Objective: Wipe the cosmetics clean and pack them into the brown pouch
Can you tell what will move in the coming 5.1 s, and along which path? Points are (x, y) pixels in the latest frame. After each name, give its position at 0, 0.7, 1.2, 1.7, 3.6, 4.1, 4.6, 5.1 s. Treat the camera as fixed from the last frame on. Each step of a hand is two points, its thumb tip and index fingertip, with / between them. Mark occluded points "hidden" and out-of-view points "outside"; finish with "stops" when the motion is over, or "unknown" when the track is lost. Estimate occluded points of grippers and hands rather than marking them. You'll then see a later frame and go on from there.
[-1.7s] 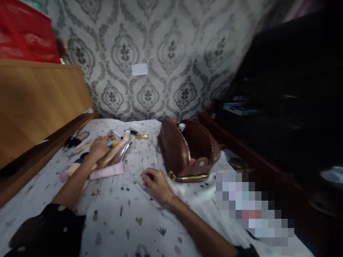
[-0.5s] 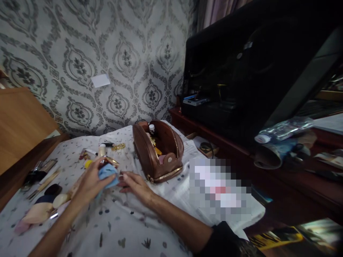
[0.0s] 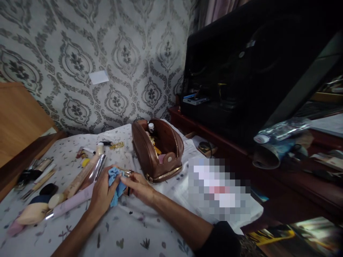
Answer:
blue cleaning cloth: (116, 186) (113, 187) (111, 186) (110, 189) hidden (102, 153) (113, 190) (112, 189)
black and gold compact: (128, 176) (127, 181) (125, 182) (123, 186) (125, 175) (125, 175) hidden hidden
cream tube with white cap: (99, 151) (99, 151) (99, 151) (99, 151) hidden (103, 140) (120, 172) (121, 171)
left hand: (118, 174)/(117, 169) (116, 175)/(119, 169) (114, 172)/(111, 180) (112, 172)/(114, 173) unknown
right hand: (122, 178)/(116, 179) (124, 176)/(124, 173) (114, 195)/(125, 166) (120, 200)/(121, 166) (127, 185)/(121, 178) (125, 183)/(121, 176) (127, 173)/(125, 161) (123, 176)/(123, 164)

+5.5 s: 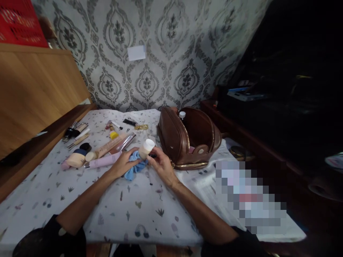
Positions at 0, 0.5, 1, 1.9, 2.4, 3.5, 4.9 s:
blue cleaning cloth: (135, 165) (130, 167) (147, 179) (130, 166) stops
cream tube with white cap: (146, 149) (141, 165) (156, 177) (143, 161) (141, 160) (142, 157) (143, 161)
left hand: (143, 159)/(144, 153) (138, 151)/(141, 154) (156, 185)/(155, 165) (135, 150)/(141, 146) (136, 151)/(136, 153) (135, 149)/(137, 147) (135, 150)/(137, 150)
right hand: (147, 156)/(146, 148) (148, 156)/(145, 152) (145, 160)/(142, 158) (143, 160)/(137, 162) (141, 167)/(142, 153) (145, 161)/(145, 151) (141, 171)/(140, 155)

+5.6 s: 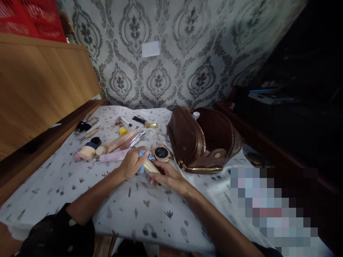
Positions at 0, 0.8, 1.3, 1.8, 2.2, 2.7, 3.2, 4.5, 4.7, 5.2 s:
blue cleaning cloth: (143, 161) (137, 161) (140, 157) (148, 153) (158, 155) (156, 157) (136, 150) (143, 153) (149, 150) (144, 152)
cream tube with white cap: (152, 168) (156, 179) (158, 165) (160, 166) (164, 166) (165, 151) (157, 148) (154, 155) (161, 154) (155, 152)
left hand: (148, 150)/(143, 160) (143, 147)/(141, 160) (145, 146)/(146, 153) (148, 155)/(153, 144) (157, 171)/(167, 155) (157, 165)/(162, 152) (140, 142)/(137, 143) (140, 148)/(144, 144) (148, 158)/(158, 149) (141, 150)/(146, 139)
right hand: (147, 174)/(147, 173) (156, 171)/(145, 177) (156, 161)/(151, 163) (161, 153)/(153, 157) (166, 150)/(161, 150) (172, 146)/(167, 146) (170, 148)/(168, 147) (160, 155)/(163, 156) (164, 152)/(166, 155) (164, 151)/(162, 150)

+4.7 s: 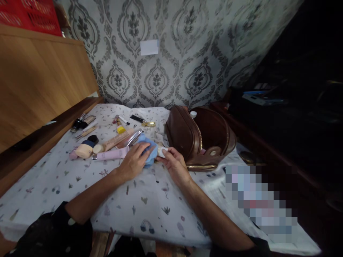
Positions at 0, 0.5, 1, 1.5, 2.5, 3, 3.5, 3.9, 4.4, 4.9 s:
blue cleaning cloth: (147, 148) (142, 150) (139, 146) (147, 159) (137, 148) (146, 145) (155, 142) (186, 152) (182, 159) (180, 162)
cream tube with white cap: (159, 151) (154, 150) (149, 151) (150, 142) (152, 147) (149, 151) (182, 134) (206, 113) (194, 120) (193, 119)
left hand: (146, 156)/(156, 147) (139, 148)/(144, 137) (141, 142)/(142, 141) (152, 152)/(152, 155) (136, 139)/(137, 137) unknown
right hand: (162, 150)/(164, 153) (162, 149)/(160, 148) (152, 160)/(150, 151) (152, 160)/(153, 144) (158, 153)/(161, 151) (156, 159)/(159, 153) (222, 140)/(221, 123) (227, 110)/(220, 101) (209, 118)/(200, 113) (206, 112)/(199, 110)

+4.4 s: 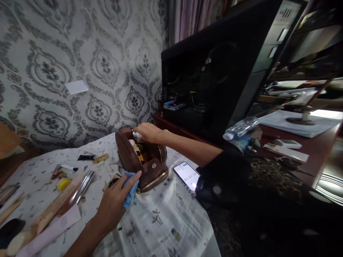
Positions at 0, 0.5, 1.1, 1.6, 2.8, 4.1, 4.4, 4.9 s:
blue cleaning cloth: (130, 188) (131, 191) (131, 192) (118, 205) (98, 203) (102, 203) (103, 202) (96, 207)
black and gold compact: (113, 183) (113, 183) (113, 183) (113, 183) (111, 196) (107, 196) (101, 200) (101, 198)
left hand: (120, 193)/(139, 172) (122, 197)/(139, 173) (121, 200)/(138, 172) (113, 203)/(122, 186) (96, 198)/(100, 190) (98, 206)/(105, 193) (100, 205)/(105, 195) (98, 201)/(102, 199)
right hand: (142, 136)/(136, 134) (140, 131)/(136, 131) (141, 134)/(137, 134) (140, 137)/(145, 141) (103, 222)/(108, 196) (110, 200)/(106, 205) (97, 208)/(108, 215) (98, 202)/(90, 190)

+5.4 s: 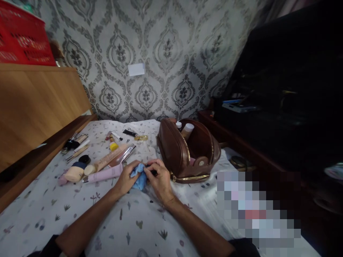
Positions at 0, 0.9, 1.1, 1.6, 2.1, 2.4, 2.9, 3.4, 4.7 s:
blue cleaning cloth: (139, 177) (135, 144) (130, 135) (122, 139) (92, 141) (77, 151) (94, 169) (107, 177) (124, 182)
pink tube with silver cap: (104, 174) (104, 174) (104, 174) (104, 174) (104, 174) (104, 174) (104, 174) (113, 172) (131, 177)
left hand: (142, 170)/(143, 171) (131, 142)/(134, 141) (126, 135)/(130, 133) (119, 139)/(122, 136) (87, 142)/(90, 139) (70, 152)/(75, 148) (91, 169)/(96, 164) (103, 177)/(108, 170) (126, 181)/(128, 173)
right hand: (146, 167)/(146, 174) (145, 168)/(145, 175) (144, 168)/(145, 175) (145, 167)/(145, 174) (152, 162)/(148, 169) (143, 170)/(145, 163) (145, 171)/(145, 163) (144, 174)/(141, 167) (136, 182)/(139, 177)

